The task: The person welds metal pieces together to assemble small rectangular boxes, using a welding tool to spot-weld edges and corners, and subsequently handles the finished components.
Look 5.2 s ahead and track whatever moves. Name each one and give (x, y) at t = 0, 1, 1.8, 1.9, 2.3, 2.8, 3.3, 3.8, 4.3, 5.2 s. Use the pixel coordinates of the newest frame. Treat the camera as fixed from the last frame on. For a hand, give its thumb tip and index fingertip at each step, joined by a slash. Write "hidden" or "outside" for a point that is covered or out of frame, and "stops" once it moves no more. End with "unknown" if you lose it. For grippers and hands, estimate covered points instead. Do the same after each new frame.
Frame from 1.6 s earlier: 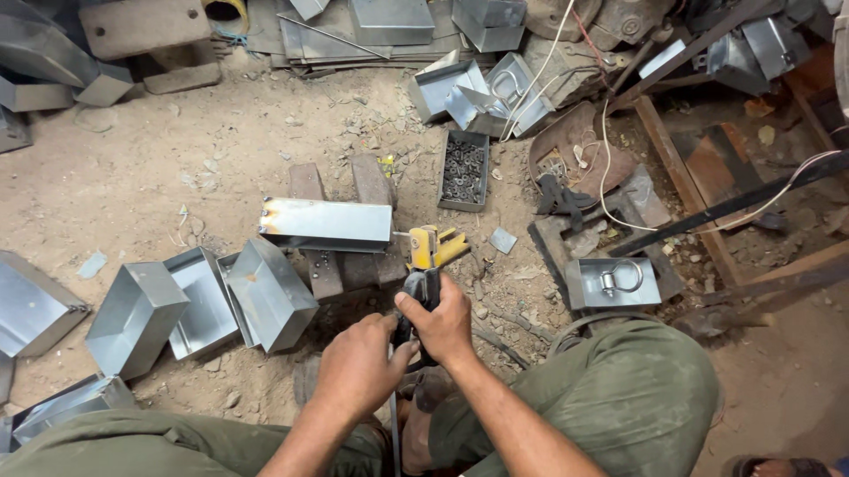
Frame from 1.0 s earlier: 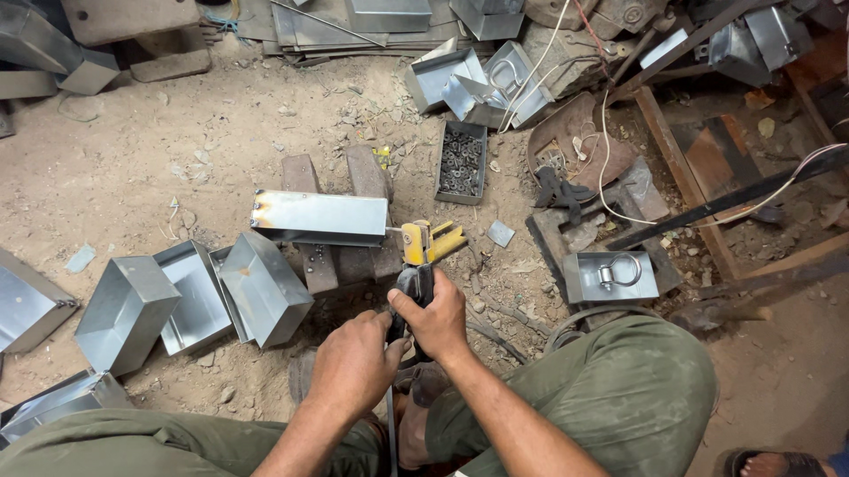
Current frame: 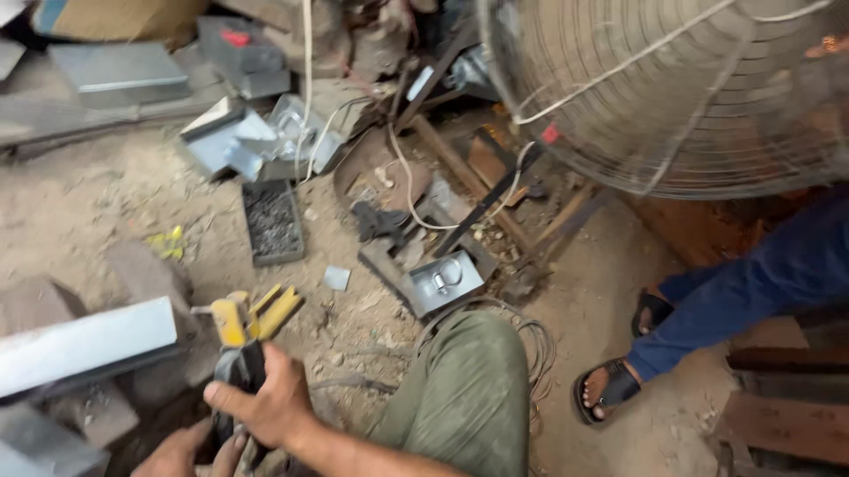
yellow and black welding electrode holder: (239, 360) (271, 394) (264, 400) (261, 401) (244, 438) (279, 318) (307, 377) (252, 466) stops
left hand: (250, 426)/(227, 396) (276, 320)/(259, 306) (269, 343)/(254, 335) (274, 352)/(259, 344) (257, 420)/(246, 412) outside outside outside outside outside
right hand: (207, 394)/(234, 379) outside (542, 282)/(640, 221) (365, 322)/(406, 268) (226, 421)/(232, 425) (314, 296)/(323, 294) (327, 334)/(343, 332) outside outside (261, 465)/(251, 445)

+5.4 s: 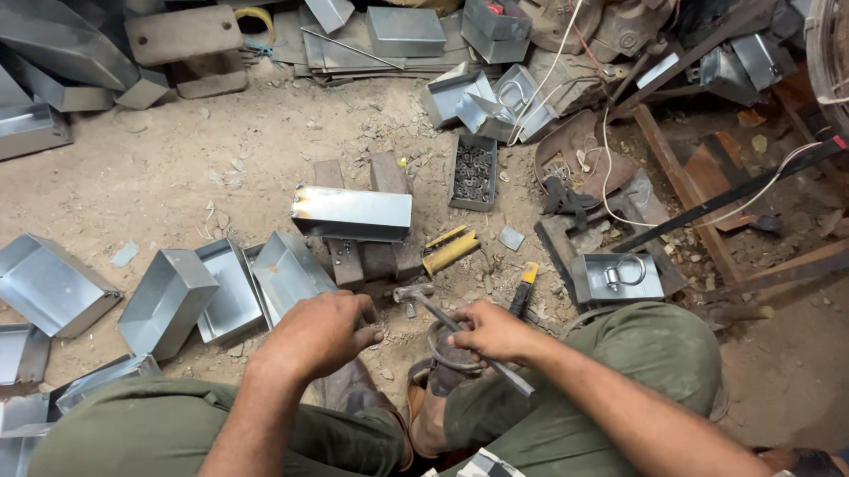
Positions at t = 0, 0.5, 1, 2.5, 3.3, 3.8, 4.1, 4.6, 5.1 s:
rectangular sheet-metal box with scorched corners: (353, 213) (353, 213) (353, 209) (361, 247) (359, 211) (351, 216) stops
small metal hammer with tubular head: (467, 338) (476, 258) (501, 244) (464, 233) (499, 224) (472, 233) (459, 236) (448, 249) (448, 250)
left hand: (378, 337)/(363, 321) (323, 291)/(302, 296) (336, 219)/(346, 210) (344, 219)/(347, 215) (341, 190)/(345, 199) (341, 231)/(345, 226) (337, 230)/(343, 226) stops
right hand: (449, 342)/(441, 328) (475, 288)/(457, 267) (477, 256)/(474, 266) (488, 260)/(466, 228) (493, 242)/(489, 208) (463, 255)/(457, 219) (459, 259)/(450, 226) (449, 265)/(439, 231) (448, 267)/(437, 234)

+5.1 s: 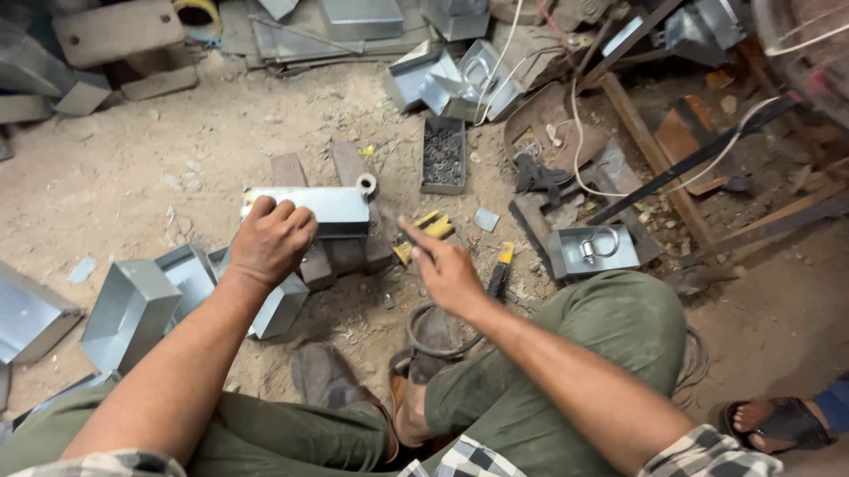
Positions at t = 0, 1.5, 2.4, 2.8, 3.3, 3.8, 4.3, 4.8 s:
yellow and black welding electrode holder: (500, 274) (500, 274) (504, 282) (477, 224) (369, 188) (358, 151) (356, 153) (357, 161)
small metal hammer with tubular head: (411, 240) (390, 382) stops
left hand: (302, 229)/(304, 229) (363, 310)/(352, 293) (360, 313)/(341, 303) (356, 301)/(333, 252) (341, 279)/(318, 210) (333, 280)/(319, 217) (326, 280)/(320, 218) (318, 282)/(322, 219)
right hand: (418, 256)/(405, 223) (390, 363)/(386, 351) (502, 264)/(510, 280) (510, 207)/(507, 212) (399, 274)/(446, 217) (376, 283)/(406, 253) stops

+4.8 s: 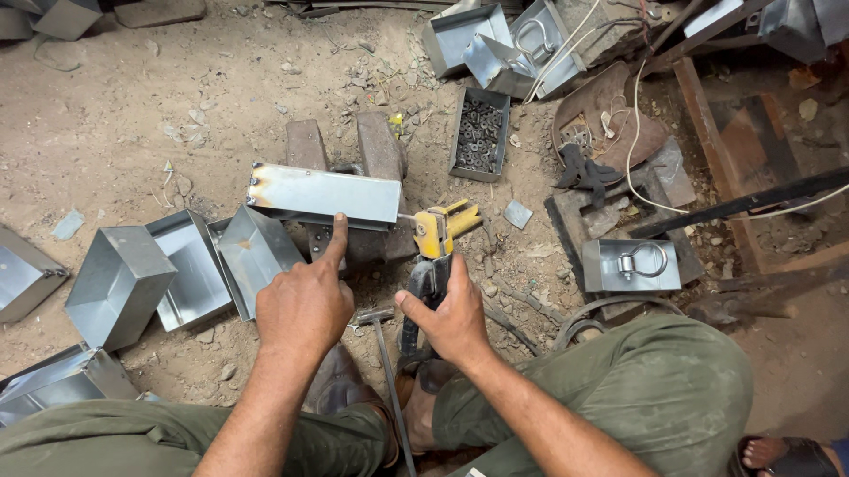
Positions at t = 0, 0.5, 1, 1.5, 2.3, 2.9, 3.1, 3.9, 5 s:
left hand: (329, 292)/(339, 216) (327, 293)/(337, 216) (327, 293)/(337, 216) (326, 294)/(338, 217) (318, 283)/(331, 210) stops

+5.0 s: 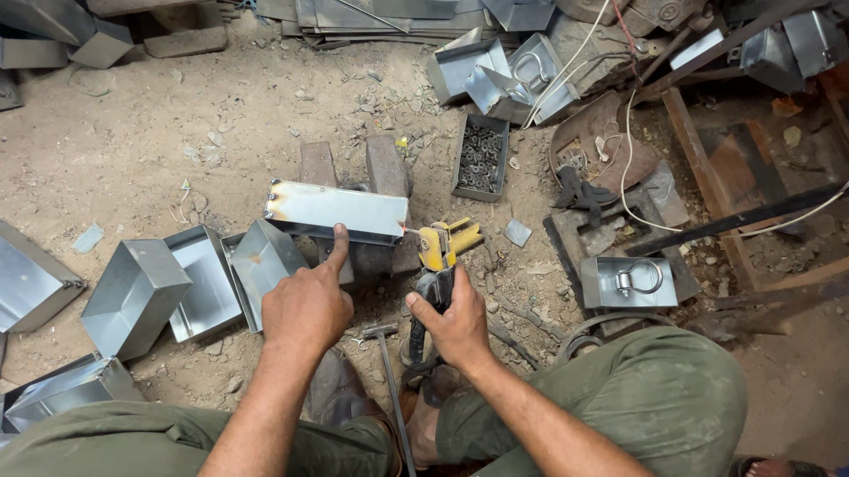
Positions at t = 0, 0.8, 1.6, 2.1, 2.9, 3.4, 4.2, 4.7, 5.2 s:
yellow and black welding electrode holder: (435, 276) (437, 274) (443, 262) (443, 262) (445, 262) (447, 245) stops
left hand: (330, 297)/(339, 227) (330, 296)/(338, 233) (407, 323)/(390, 296) (431, 354)/(408, 333) (434, 349)/(410, 318) (436, 345)/(407, 295) (434, 351)/(407, 312) (431, 352)/(404, 308) (431, 352)/(407, 300)
right hand: (408, 296)/(433, 274) (409, 297)/(431, 280) (417, 282)/(438, 269) (414, 283)/(436, 264) (423, 287)/(437, 269) (416, 261)/(432, 254) stops

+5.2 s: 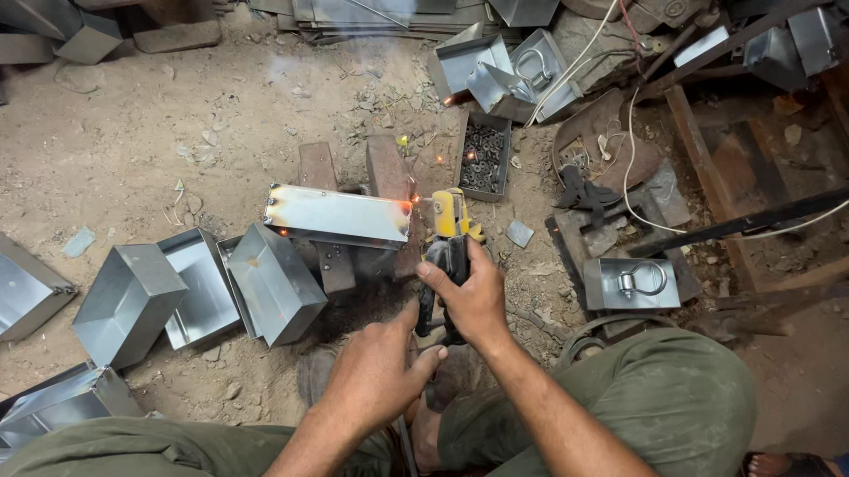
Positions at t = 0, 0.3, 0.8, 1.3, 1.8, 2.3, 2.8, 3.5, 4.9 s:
yellow and black welding electrode holder: (450, 245) (447, 247) (447, 249) (460, 251) (447, 279) (445, 278) (445, 278) (446, 278) (470, 267)
left hand: (439, 357)/(413, 304) (438, 357)/(412, 318) (439, 355)/(415, 309) (443, 355)/(421, 310) (438, 364)/(409, 355) (437, 367)/(404, 363) (436, 368)/(410, 355) (438, 369)/(413, 355) (447, 364)/(431, 336)
right hand: (422, 266)/(440, 255) (417, 269)/(435, 256) (418, 275)/(433, 247) (433, 269)/(449, 258) (418, 302)/(440, 290) (417, 304)/(437, 295) (418, 303)/(438, 290) (418, 303)/(438, 291) (441, 284)/(456, 272)

